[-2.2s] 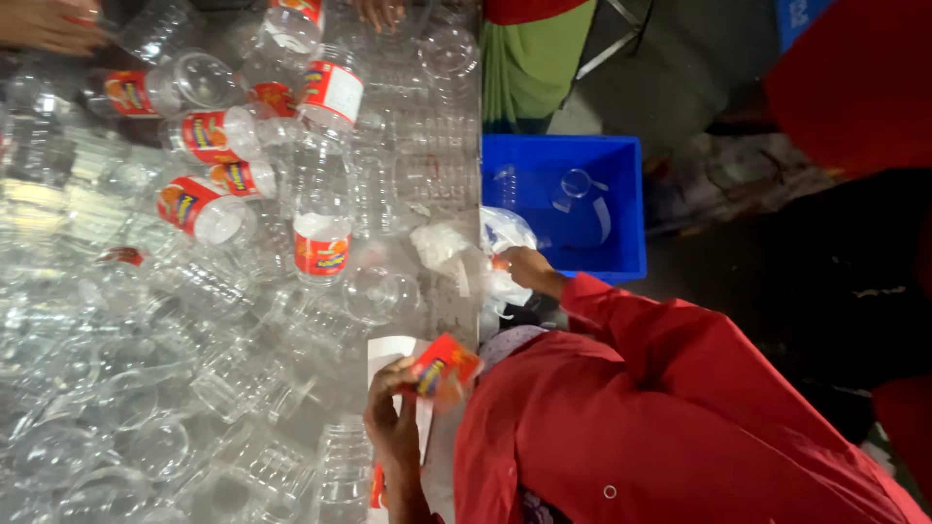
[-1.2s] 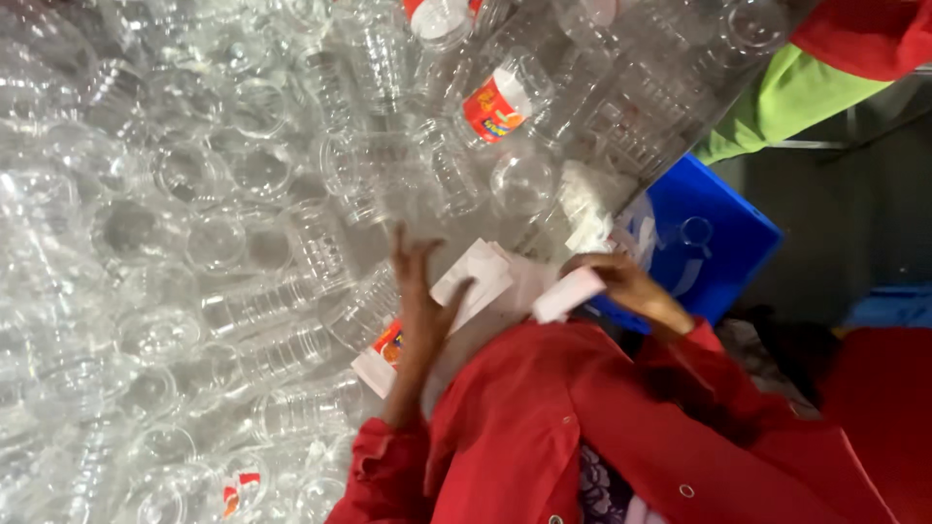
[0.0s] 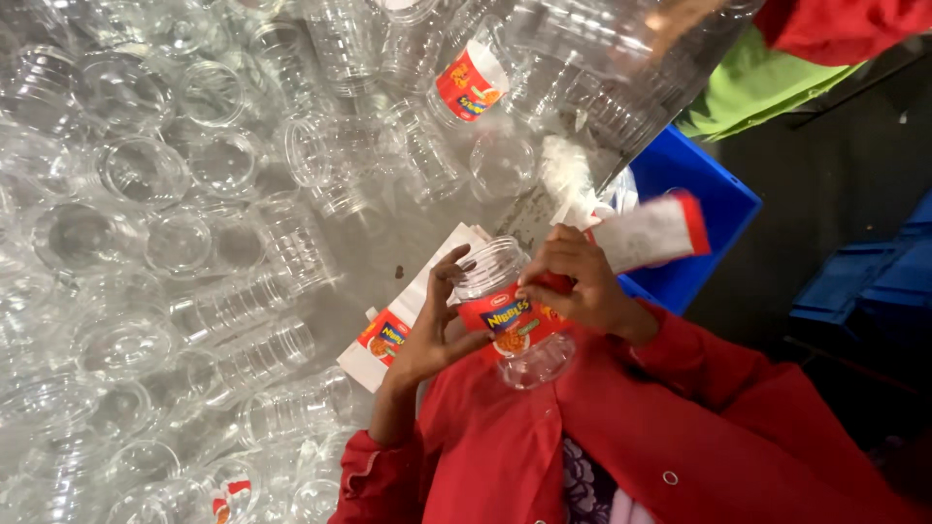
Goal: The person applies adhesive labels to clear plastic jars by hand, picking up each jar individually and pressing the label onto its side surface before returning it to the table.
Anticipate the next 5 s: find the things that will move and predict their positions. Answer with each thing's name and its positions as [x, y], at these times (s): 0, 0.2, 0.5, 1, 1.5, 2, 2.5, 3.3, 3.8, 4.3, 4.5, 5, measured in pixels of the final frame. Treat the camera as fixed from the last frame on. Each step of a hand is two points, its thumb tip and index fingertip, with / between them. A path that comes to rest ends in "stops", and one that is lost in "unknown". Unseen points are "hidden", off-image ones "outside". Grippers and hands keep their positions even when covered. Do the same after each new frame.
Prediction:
clear plastic jar: [514, 313] [511, 311] [492, 249] [468, 259] [430, 127] outside stops
red printed label: [524, 311] [517, 308] [481, 250] [471, 260] [407, 117] outside stops
red printed label: hidden hidden hidden hidden [441, 274] [450, 273] [470, 237] [463, 309] [472, 304] [481, 292] [488, 300] [488, 303]
left hand: [496, 339]/[469, 268] [483, 333]/[465, 275] [464, 285]/[462, 263] [447, 303]/[457, 291] [375, 315]/[346, 288] [418, 302]/[390, 280] [446, 278]/[437, 258] [462, 304]/[464, 288] [477, 293]/[480, 283] [483, 264]/[485, 262] [501, 274]/[485, 278] [492, 273]/[471, 284]
right hand: [517, 296]/[522, 282] [521, 283]/[526, 268] [530, 310]/[530, 263] [515, 289]/[515, 274] [446, 193]/[505, 110] [470, 228]/[472, 222] [446, 269]/[446, 263] [541, 202]/[530, 212] [532, 237]/[527, 240] [521, 272]/[544, 217] [546, 249]/[548, 233] [568, 263]/[561, 250]

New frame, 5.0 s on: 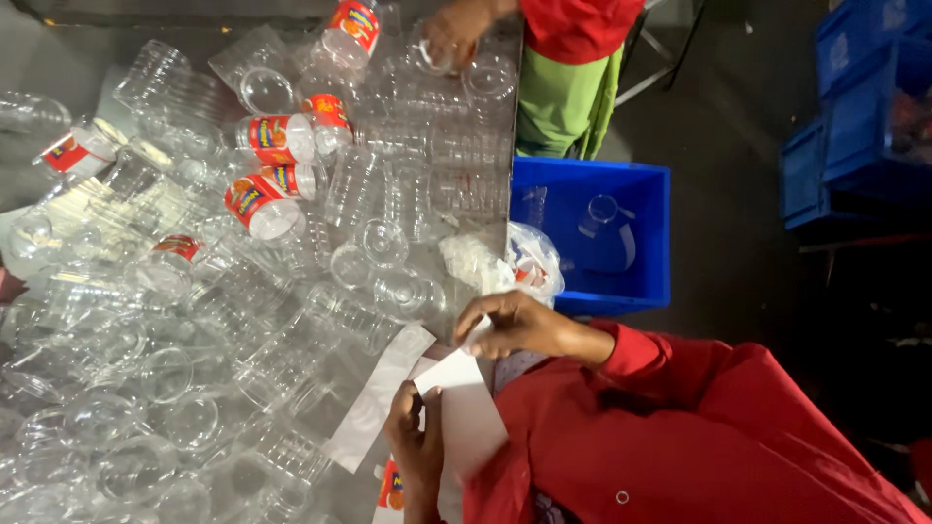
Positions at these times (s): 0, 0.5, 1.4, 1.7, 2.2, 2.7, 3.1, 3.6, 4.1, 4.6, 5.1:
clear plastic jar: [403, 293] [403, 293] [403, 293] [403, 293] [403, 293] [403, 293] [403, 293] [403, 293] [403, 293] [421, 352] [478, 397]
red printed label: [463, 408] [447, 410] [446, 366] [456, 382] [441, 372] [447, 384] [409, 388] [444, 385] [491, 325] [551, 332] [524, 361]
left hand: [433, 388]/[424, 409] [420, 407]/[418, 397] [441, 383]/[423, 370] [444, 383]/[418, 366] [448, 386]/[445, 383] [451, 386]/[448, 381] [394, 396]/[393, 393] [420, 410]/[418, 401] [427, 341]/[399, 316] [452, 363]/[390, 333] [437, 397]/[413, 370]
right hand: [476, 343]/[465, 337] [477, 306]/[467, 313] [467, 354]/[455, 340] [459, 370]/[451, 358] [455, 364]/[454, 355] [452, 373]/[450, 372] [502, 243]/[502, 241] [516, 286]/[505, 274] [525, 310]/[512, 312] [523, 303]/[512, 312] [467, 366]/[461, 364]

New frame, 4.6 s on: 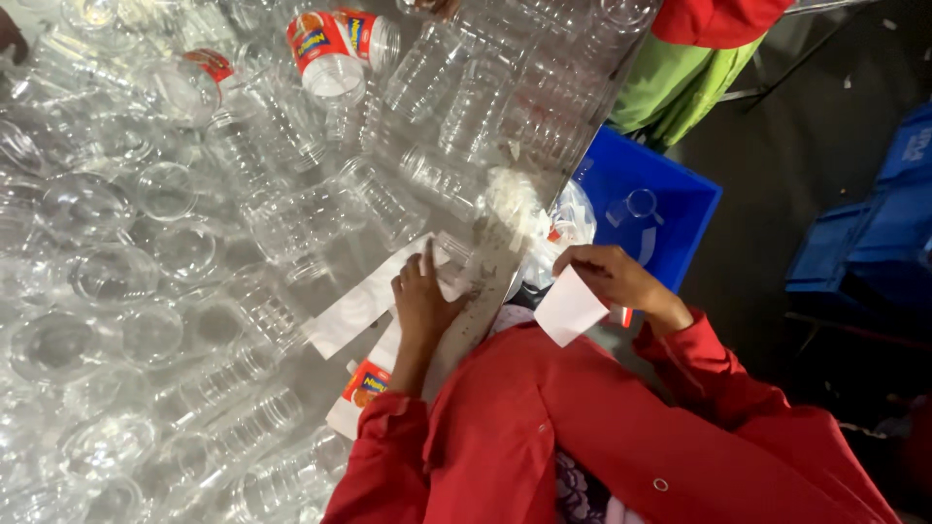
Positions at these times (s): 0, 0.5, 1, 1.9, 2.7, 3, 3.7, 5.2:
clear plastic jar: [446, 269] [487, 336] [482, 339] [438, 276] [356, 79] [370, 47] outside outside
red printed label: [574, 306] [529, 322] [484, 337] [435, 273] [316, 61] [342, 30] outside outside
red printed label: [368, 298] [368, 298] [368, 298] [368, 298] [368, 298] [388, 299] [391, 294] [474, 325]
left hand: [471, 293]/[424, 238] [455, 320]/[436, 284] [466, 374]/[435, 299] [444, 317]/[446, 300] [378, 298]/[367, 290] [424, 305]/[400, 282] [446, 308]/[419, 279] [472, 324]/[468, 319]
right hand: [574, 268]/[560, 272] [500, 305]/[496, 301] [488, 313]/[493, 302] [506, 275]/[501, 241] [417, 180]/[421, 128] [441, 266]/[458, 258] [439, 269]/[446, 232] [476, 297]/[473, 300]

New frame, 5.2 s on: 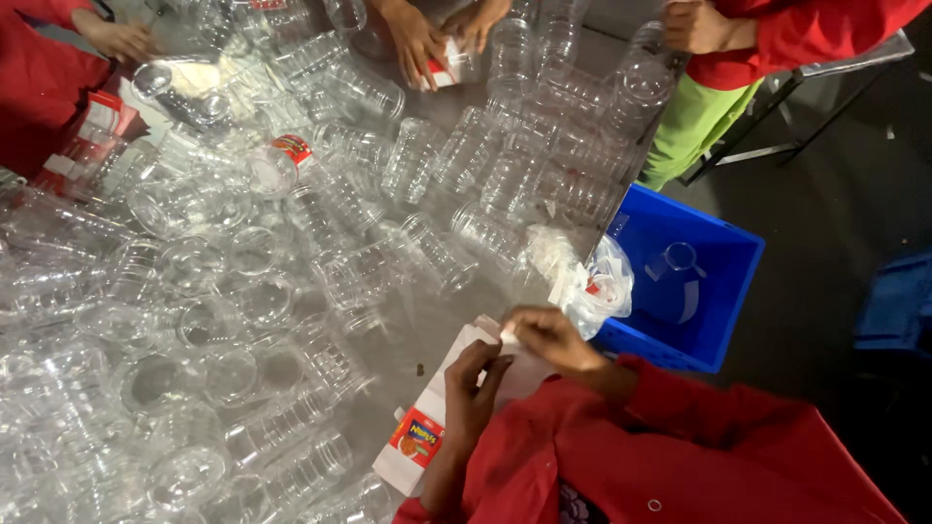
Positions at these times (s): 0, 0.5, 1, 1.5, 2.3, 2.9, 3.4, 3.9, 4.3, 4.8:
clear plastic jar: [434, 253] [434, 253] [434, 253] [434, 253] [434, 253] [434, 253] [434, 253] [434, 253] [445, 269] [451, 325]
red printed label: [507, 364] [440, 358] [521, 356] [514, 348] [534, 345] [527, 345] [500, 356] [550, 372] [585, 348] [604, 328]
left hand: [505, 362]/[500, 358] [398, 355]/[401, 341] [513, 362]/[505, 338] [512, 351]/[512, 343] [525, 349]/[524, 345] [520, 345]/[520, 339] [453, 337]/[449, 326] [492, 325]/[504, 356] [471, 301]/[453, 271] [464, 347]/[436, 319]
right hand: [507, 336]/[504, 340] [514, 388]/[503, 366] [514, 346]/[513, 332] [519, 348]/[515, 336] [558, 307]/[537, 316] [529, 347]/[525, 334] [606, 277]/[595, 265] [570, 307]/[559, 290] [608, 324]/[598, 327] [606, 310]/[603, 308]

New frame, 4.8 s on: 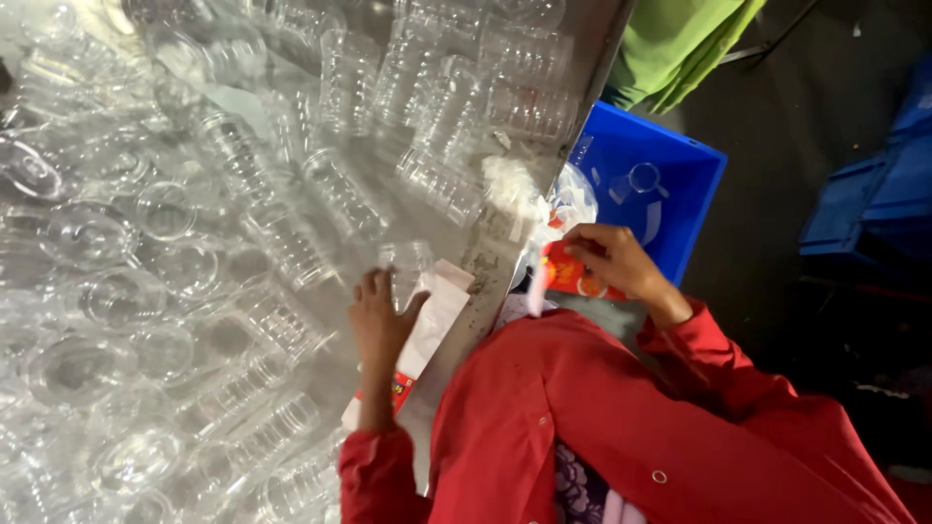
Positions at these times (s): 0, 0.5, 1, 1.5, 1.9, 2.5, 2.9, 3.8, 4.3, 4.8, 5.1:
clear plastic jar: [403, 284] [480, 330] [473, 331] [478, 291] [432, 282] [444, 285] [436, 285] [442, 283] [404, 260] [305, 159] [235, 88]
red printed label: [568, 272] [551, 201] [475, 329] [442, 280] [430, 275] [442, 281] [433, 281] [436, 280] [402, 258] [304, 155] [233, 80]
red printed label: hidden hidden hidden hidden hidden hidden hidden [484, 303] [480, 320] [553, 323] [502, 290]
left hand: [425, 298]/[392, 272] [482, 339]/[429, 274] [474, 346]/[439, 272] [448, 302]/[436, 281] [455, 309]/[453, 290] [453, 315]/[457, 303] [444, 305]/[451, 297] [441, 309]/[455, 334] [421, 290]/[418, 279] [441, 279]/[428, 245] [482, 281]/[485, 277]
right hand: [570, 250]/[567, 247] [584, 190]/[579, 191] [501, 303]/[503, 289] [518, 298]/[514, 264] [506, 305]/[491, 284] [518, 302]/[516, 299] [506, 307]/[504, 301] [498, 293]/[500, 278] [499, 313]/[490, 301] [539, 307]/[532, 313] [536, 294]/[507, 275]

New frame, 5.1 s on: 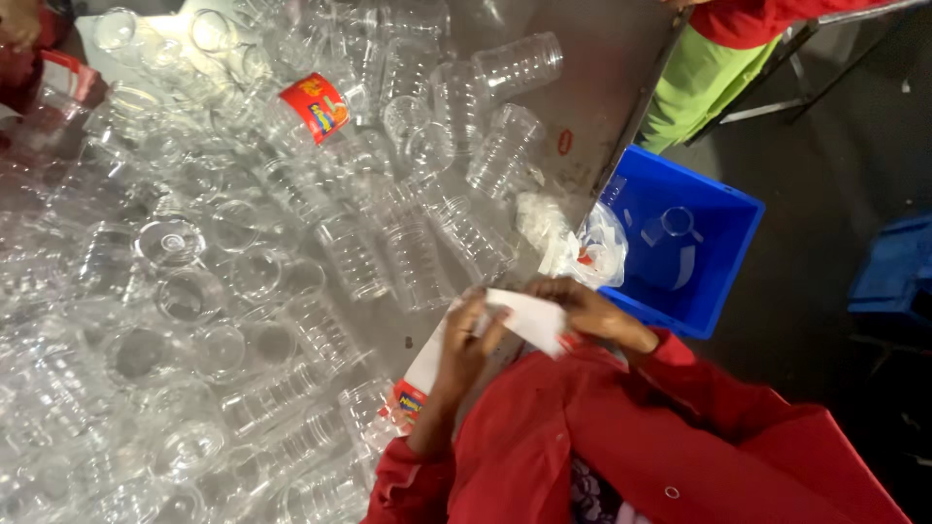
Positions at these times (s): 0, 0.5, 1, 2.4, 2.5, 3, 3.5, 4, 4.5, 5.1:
red printed label: [530, 319] [546, 323] [541, 315] [394, 349] [397, 346] [489, 341] [506, 349] [511, 354] [478, 334] [574, 298]
clear plastic jar: [377, 416] [377, 416] [377, 416] [377, 416] [377, 416] [377, 416] [377, 416] [377, 416] [377, 416] [415, 406]
left hand: [512, 307]/[515, 304] [526, 325]/[521, 311] [507, 317]/[504, 309] [345, 351]/[318, 343] [314, 366]/[279, 365] [491, 343]/[479, 342] [496, 341]/[487, 328] [504, 334]/[501, 333] [457, 353]/[463, 336] [430, 375]/[369, 373]
right hand: [562, 326]/[536, 306] [531, 301]/[528, 301] [521, 297]/[527, 298] [508, 391]/[490, 374] [506, 367]/[494, 354] [487, 326]/[489, 317] [529, 274]/[522, 282] [508, 329]/[507, 322] [591, 232]/[580, 222] [577, 281]/[557, 281]

